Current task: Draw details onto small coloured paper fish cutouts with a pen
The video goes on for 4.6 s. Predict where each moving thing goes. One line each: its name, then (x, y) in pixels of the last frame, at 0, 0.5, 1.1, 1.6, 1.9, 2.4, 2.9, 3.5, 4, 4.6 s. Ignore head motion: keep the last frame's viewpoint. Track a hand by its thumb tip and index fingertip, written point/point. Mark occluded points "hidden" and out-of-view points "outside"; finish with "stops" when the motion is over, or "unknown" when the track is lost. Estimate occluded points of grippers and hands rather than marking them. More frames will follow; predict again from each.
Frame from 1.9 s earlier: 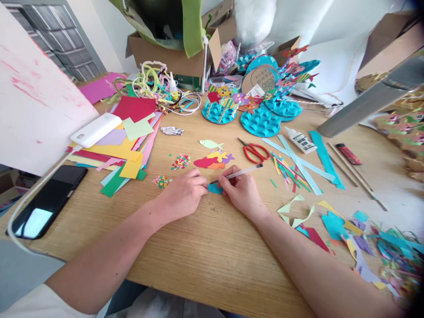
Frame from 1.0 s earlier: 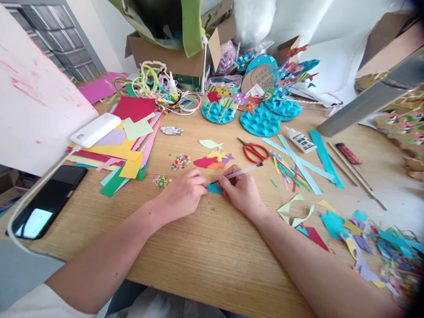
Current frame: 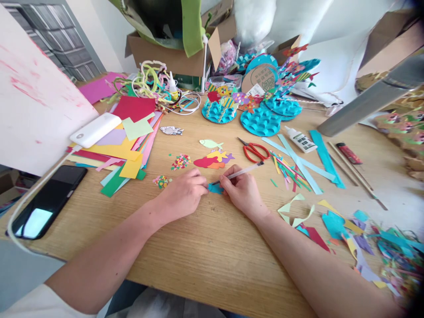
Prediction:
translucent pen with black tip: (238, 173) (238, 173) (238, 173) (237, 174) (237, 174) (247, 175) (248, 173) (244, 174) (245, 173) (238, 175)
left hand: (202, 189)/(210, 195) (202, 189)/(210, 196) (202, 189)/(210, 196) (202, 189)/(209, 197) (202, 189)/(210, 196) (195, 177)/(203, 185) (219, 210)/(225, 207) (218, 211)/(229, 197) (216, 211)/(224, 195) (217, 216)/(226, 196)
right hand: (220, 178)/(224, 181) (220, 177)/(224, 181) (220, 178)/(224, 182) (221, 180)/(225, 183) (220, 181)/(225, 184) (229, 174)/(234, 179) (226, 171)/(229, 175) (221, 173)/(226, 177) (223, 174)/(228, 177) (218, 177)/(224, 181)

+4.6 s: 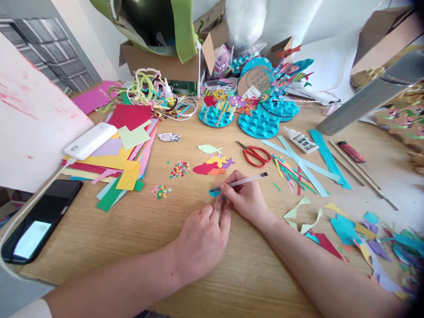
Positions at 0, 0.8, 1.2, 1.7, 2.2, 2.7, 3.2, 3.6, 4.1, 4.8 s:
left hand: (220, 227)/(228, 204) (220, 229)/(224, 215) (219, 229)/(224, 214) (219, 228)/(223, 215) (220, 228)/(224, 216) (220, 229)/(223, 217) (219, 227)/(223, 216) stops

